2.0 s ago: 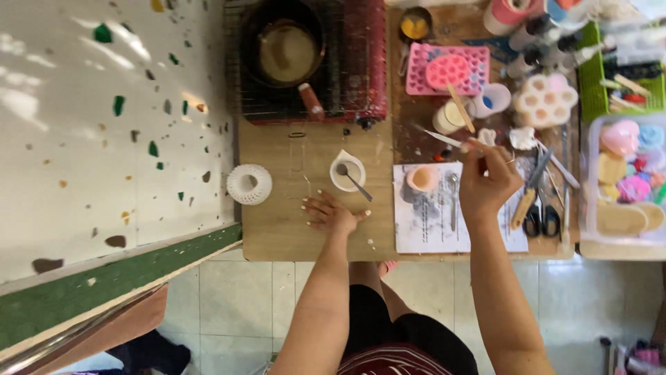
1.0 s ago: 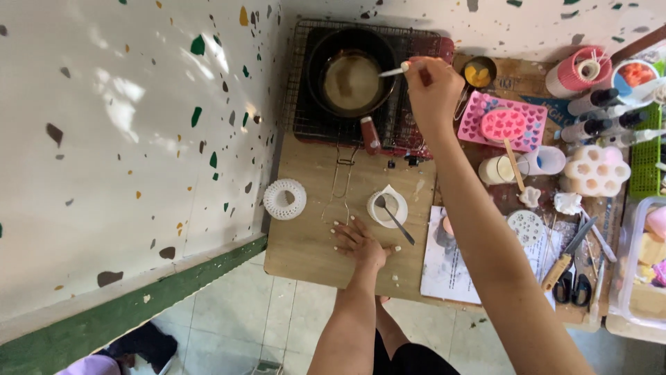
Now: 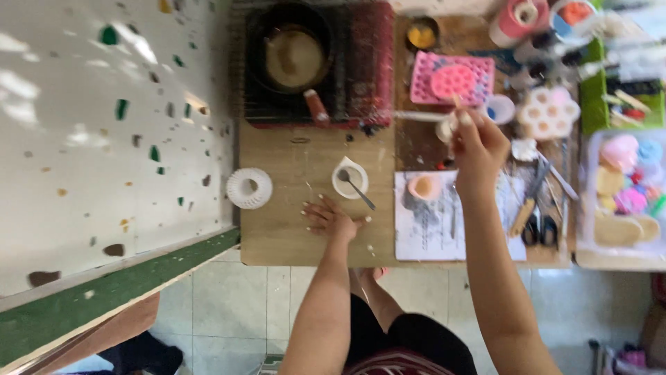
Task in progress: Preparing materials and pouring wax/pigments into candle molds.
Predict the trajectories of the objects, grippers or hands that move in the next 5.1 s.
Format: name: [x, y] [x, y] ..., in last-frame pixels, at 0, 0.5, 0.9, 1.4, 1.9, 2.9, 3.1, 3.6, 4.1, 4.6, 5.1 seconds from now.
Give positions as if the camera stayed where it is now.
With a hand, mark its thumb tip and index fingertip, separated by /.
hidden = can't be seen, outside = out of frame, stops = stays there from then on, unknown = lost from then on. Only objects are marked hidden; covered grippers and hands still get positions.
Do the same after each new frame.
clear plastic pipette: [427, 117] [455, 201] [449, 198] [449, 198] [449, 207] [533, 194] stops
right hand: [466, 115]/[457, 116] [465, 208]/[464, 202] [451, 198]/[454, 194] [452, 199]/[456, 196] [458, 211]/[459, 202] [549, 204]/[549, 201] stops

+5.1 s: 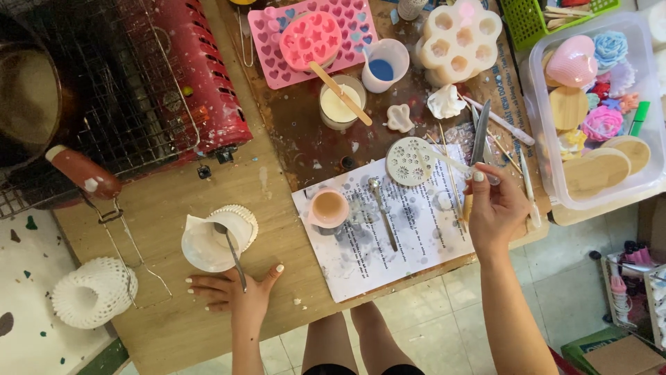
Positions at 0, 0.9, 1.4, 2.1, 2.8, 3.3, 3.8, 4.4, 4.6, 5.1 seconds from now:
clear plastic pipette: [459, 166] [447, 171] [447, 172] [450, 195] [447, 197] [462, 206] [456, 206] [467, 207] [448, 224] [373, 244]
right hand: [477, 172]/[477, 166] [462, 176]/[462, 171] [461, 176]/[461, 171] [467, 202]/[468, 196] [462, 202]/[463, 196] [480, 213]/[483, 208] [472, 214]/[477, 209] [485, 218]/[488, 210] [475, 239]/[479, 231] [394, 252]/[398, 249]

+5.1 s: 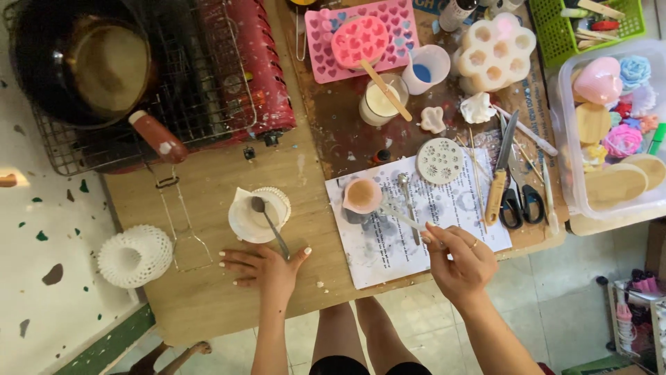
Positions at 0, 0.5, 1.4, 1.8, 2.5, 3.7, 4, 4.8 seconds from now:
clear plastic pipette: [408, 220] [401, 231] [390, 245] [548, 219] hidden hidden hidden hidden
left hand: [308, 252]/[242, 243] [304, 250]/[234, 239] [305, 251]/[233, 240] [309, 255]/[236, 242] [363, 371]/outside [361, 219]/[336, 184] [360, 221]/[345, 187] [358, 223]/[341, 188]
right hand: [428, 229]/[432, 225] [414, 246]/[420, 240] [400, 251]/[402, 252] [546, 226]/[555, 218] [463, 139]/[459, 135] [371, 218]/[368, 213] [365, 222]/[365, 218] [356, 221]/[365, 221]

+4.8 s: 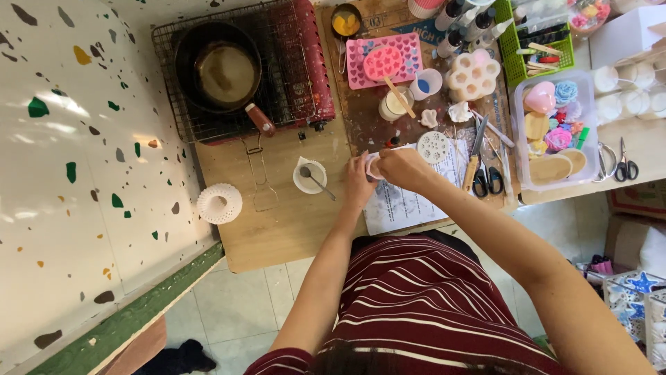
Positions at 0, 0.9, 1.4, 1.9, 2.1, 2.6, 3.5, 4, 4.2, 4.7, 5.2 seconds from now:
left hand: [378, 180]/[369, 153] [367, 170]/[365, 173] [368, 168]/[365, 172] [368, 169]/[365, 173] [368, 169]/[365, 174] [367, 170]/[364, 173] stops

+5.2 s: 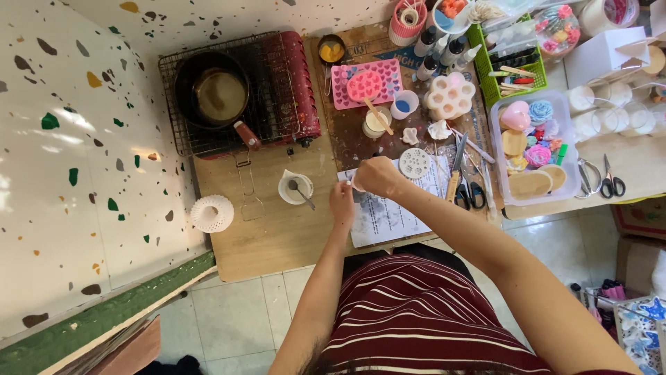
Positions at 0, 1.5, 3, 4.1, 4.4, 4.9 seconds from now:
small orange-red dye bottle: [376, 154] [376, 154] [392, 147] [518, 159] [460, 155] [429, 169]
black dye bottle cap: [379, 150] [379, 150] [398, 146] [516, 168] [474, 151] [449, 160]
left hand: [347, 184]/[346, 185] [355, 182]/[354, 179] [359, 222]/[357, 218] [353, 190]/[356, 207] [362, 195]/[359, 200] [374, 190]/[382, 180]
right hand: [361, 178]/[369, 181] [488, 146]/[488, 139] [396, 150]/[399, 143] [540, 159]/[529, 165] [484, 149]/[483, 151] [456, 158]/[456, 157]

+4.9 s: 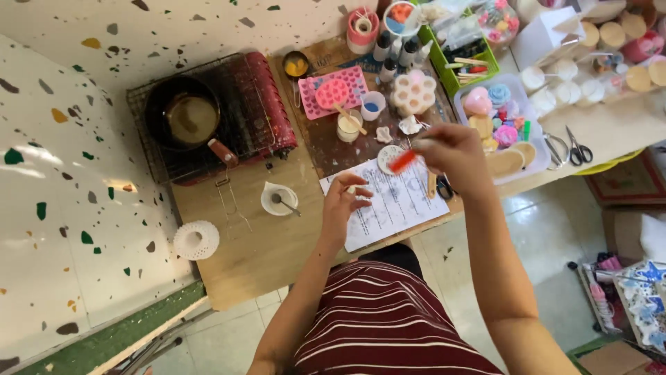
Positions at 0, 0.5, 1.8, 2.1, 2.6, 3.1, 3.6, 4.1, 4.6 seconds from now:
small orange-red dye bottle: [402, 161] [388, 173] [351, 180] [331, 173] [336, 173] [334, 174] [332, 174] [333, 170] [340, 182]
black dye bottle cap: [418, 151] [406, 162] [371, 174] [402, 164] [429, 178] [407, 185] [403, 186] [400, 185] [354, 175]
left hand: [351, 188]/[357, 177] [386, 187]/[380, 164] [344, 186]/[352, 183] [331, 171]/[333, 177] [344, 170]/[338, 176] [327, 170]/[330, 178] [341, 171]/[335, 179] [339, 170]/[336, 178] [330, 178]/[341, 181]
right hand: [420, 144]/[420, 144] [404, 145]/[407, 167] [375, 176]/[369, 172] [404, 165]/[399, 161] [432, 179]/[427, 176] [405, 191]/[405, 182] [401, 191]/[403, 183] [398, 189]/[403, 181] [358, 183]/[354, 169]

